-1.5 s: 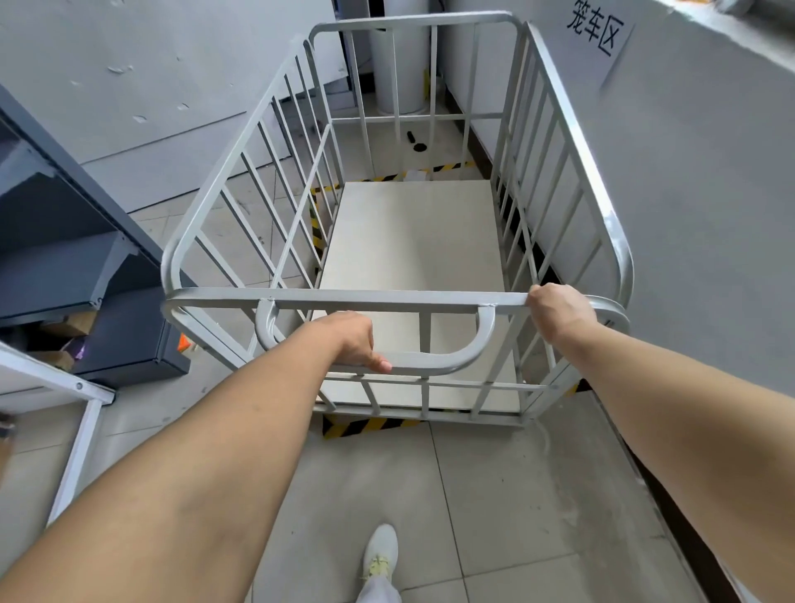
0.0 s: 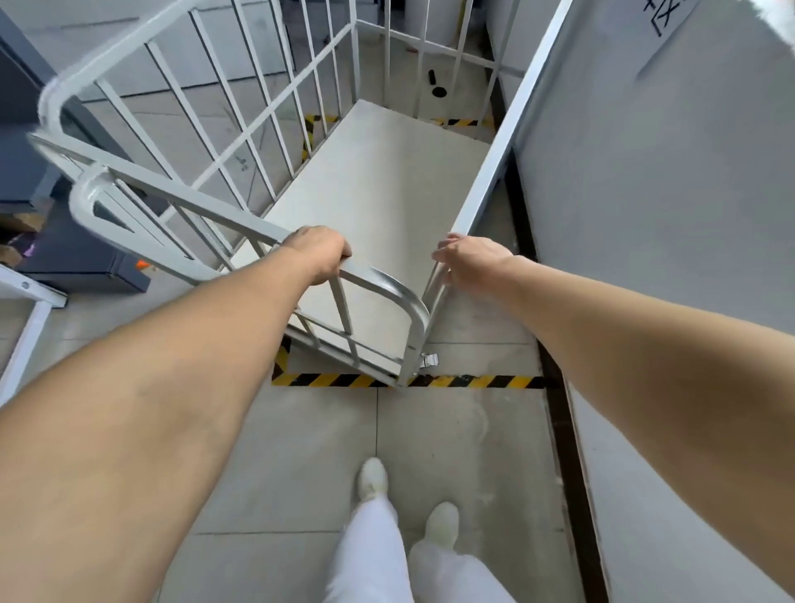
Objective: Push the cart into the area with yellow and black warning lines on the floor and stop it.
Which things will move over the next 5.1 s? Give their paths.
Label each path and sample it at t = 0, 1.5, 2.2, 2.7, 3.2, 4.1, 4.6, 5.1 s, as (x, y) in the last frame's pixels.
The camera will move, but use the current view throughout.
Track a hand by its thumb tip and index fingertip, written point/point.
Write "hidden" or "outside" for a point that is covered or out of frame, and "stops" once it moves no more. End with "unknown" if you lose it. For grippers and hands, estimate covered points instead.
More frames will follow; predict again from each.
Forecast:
white metal cage cart: (348, 187) (347, 173) (349, 174) (346, 173) (361, 166) (344, 187) (343, 180) (353, 171)
left hand: (330, 270)/(334, 270) (335, 270)/(344, 256) (334, 267)/(339, 253) (333, 260)/(340, 248) (326, 260)/(331, 258) (332, 264)/(344, 254) (337, 265)/(346, 253) (325, 257)/(330, 264)
right hand: (446, 276)/(443, 270) (447, 261)/(442, 256) (449, 252)/(437, 253) (448, 247)/(438, 252) (449, 237)/(439, 246) (449, 249)/(436, 251) (446, 245)/(439, 257) (447, 248)/(443, 256)

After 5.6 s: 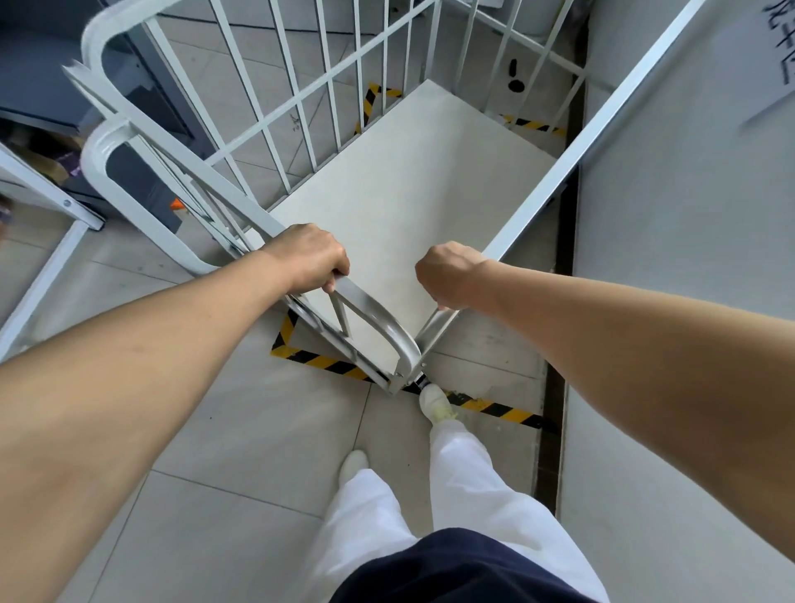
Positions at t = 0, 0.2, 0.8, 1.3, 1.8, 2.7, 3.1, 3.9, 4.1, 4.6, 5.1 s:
white metal cage cart: (388, 177) (377, 184) (371, 209) (395, 198) (378, 216) (378, 215) (374, 224) (379, 214) (376, 221) stops
left hand: (314, 266)/(320, 277) (308, 266)/(317, 278) (339, 291)/(355, 294) (317, 289)/(339, 286) (320, 276)/(341, 266) (314, 273)/(336, 261) (310, 272)/(334, 258) (293, 293)/(312, 300) (300, 288)/(322, 294) (311, 273)/(338, 277) (319, 270)/(340, 261)
right hand: (458, 280)/(451, 290) (455, 285)/(448, 298) (468, 303)/(462, 312) (454, 301)/(440, 309) (456, 304)/(436, 311) (451, 297)/(437, 308) (450, 298)/(433, 308) (435, 311)/(427, 315) (437, 307)/(429, 314) (450, 296)/(437, 303) (448, 295)/(441, 304)

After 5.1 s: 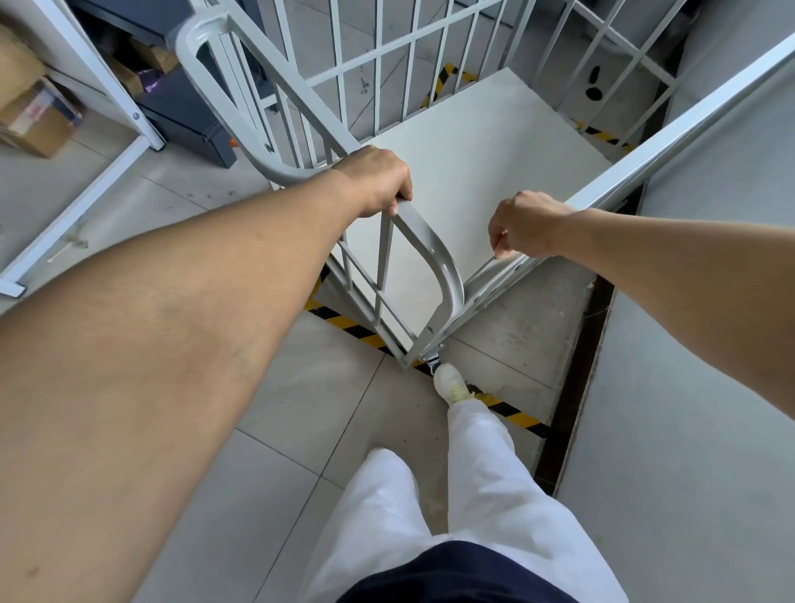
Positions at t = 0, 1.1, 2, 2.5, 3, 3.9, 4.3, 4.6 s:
white metal cage cart: (453, 155) (485, 134) (446, 77) outside outside outside outside outside
left hand: (386, 191)/(407, 190) (376, 188)/(402, 198) (312, 114)/(336, 100) outside outside outside outside outside
right hand: (510, 246)/(500, 254) (509, 244)/(502, 249) (348, 159)/(368, 156) (182, 34)/(218, 44) outside outside outside outside

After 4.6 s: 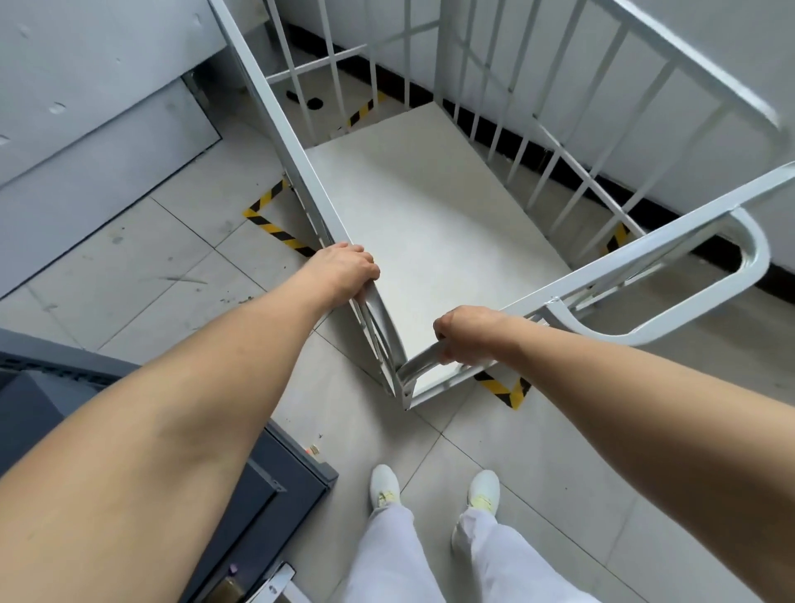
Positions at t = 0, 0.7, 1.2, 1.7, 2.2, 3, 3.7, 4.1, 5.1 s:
white metal cage cart: (462, 199) (481, 202) (483, 212) (519, 220) (501, 218) (522, 226) (531, 210) (540, 210) (516, 197)
left hand: (366, 286)/(373, 275) (375, 286)/(385, 291) (423, 305)/(427, 308) (487, 324)/(487, 322) (462, 287)/(467, 294) (462, 284)/(469, 299) (468, 289)/(476, 301) (471, 287)/(478, 300) (473, 297)/(482, 291)
right hand: (441, 352)/(446, 342) (467, 359)/(471, 346) (519, 377)/(519, 363) (598, 387)/(591, 373) (505, 358)/(528, 363) (511, 358)/(528, 351) (527, 361)/(535, 349) (528, 360)/(538, 350) (534, 360)/(534, 355)

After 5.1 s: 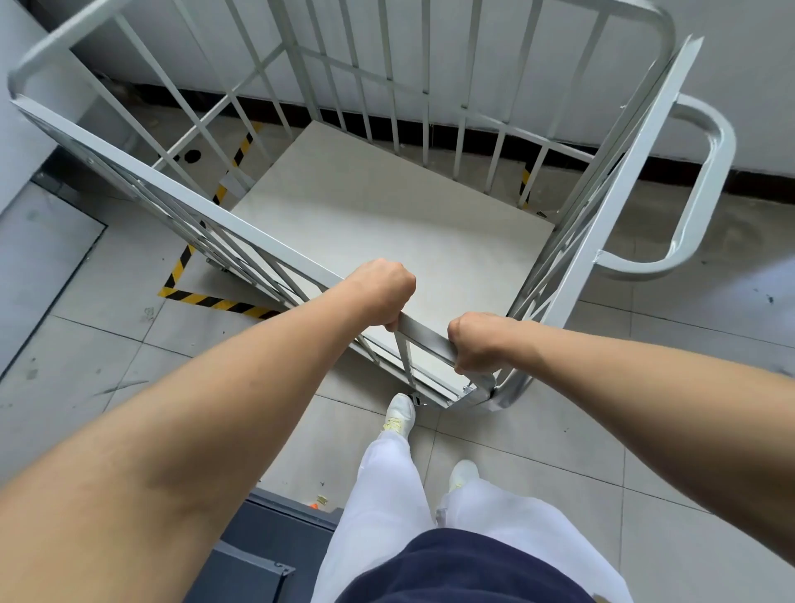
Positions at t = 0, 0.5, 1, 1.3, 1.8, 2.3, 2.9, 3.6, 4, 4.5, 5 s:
white metal cage cart: (383, 209) (383, 232) (404, 237) (411, 233) (407, 232) (390, 220) (395, 239) (388, 222) (379, 216) (406, 249) (415, 245)
left hand: (382, 321)/(390, 309) (378, 319)/(389, 312) (378, 320)/(389, 309) (378, 319)/(389, 313) (387, 332)/(391, 310) (391, 329)/(390, 306) (384, 326)/(389, 313) (387, 326)/(388, 308) (392, 324)/(393, 304) (380, 321)/(390, 317) (401, 310)/(409, 299)
right hand: (460, 360)/(461, 354) (462, 356)/(461, 357) (463, 354)/(462, 352) (465, 355)/(463, 354) (465, 357)/(466, 355) (458, 367)/(467, 360) (460, 357)/(466, 356) (460, 366)/(470, 362) (465, 365)/(473, 362) (456, 361)/(470, 352) (481, 347)/(490, 325)

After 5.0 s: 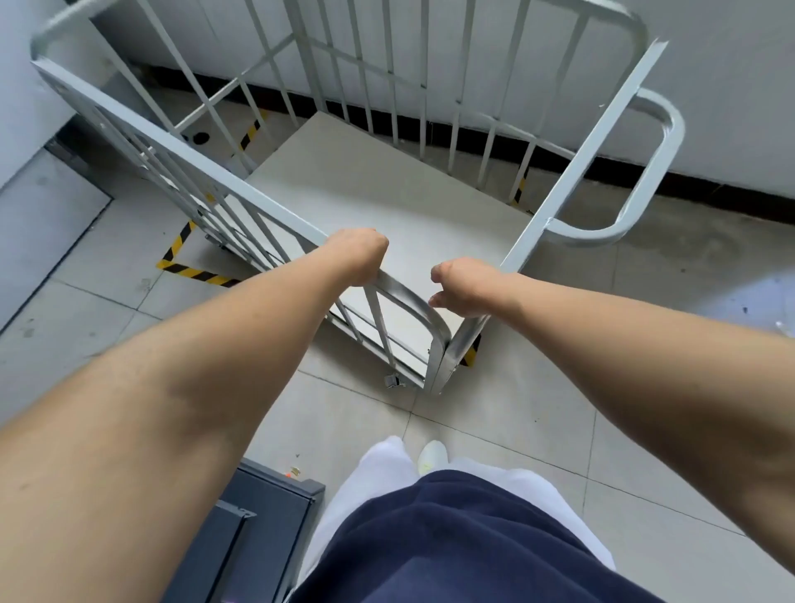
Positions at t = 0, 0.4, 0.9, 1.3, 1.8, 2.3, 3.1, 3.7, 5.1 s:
white metal cage cart: (375, 199) (406, 172) (514, 153) (531, 122) (579, 114) (580, 113) (582, 108) (577, 100) (532, 29)
left hand: (360, 257)/(371, 252) (464, 228)/(459, 220) (603, 233)/(579, 225) (632, 219)/(605, 224) (637, 209)/(612, 224) (637, 213)/(620, 225) (634, 205)/(618, 220) (638, 202)/(606, 221) (595, 91)/(571, 110)
right hand: (428, 294)/(440, 279) (517, 251)/(520, 234) (657, 218)/(647, 205) (659, 189)/(644, 178) (659, 167)/(648, 169) (657, 163)/(642, 170) (657, 159)/(644, 162) (655, 164)/(641, 158) (606, 58)/(596, 58)

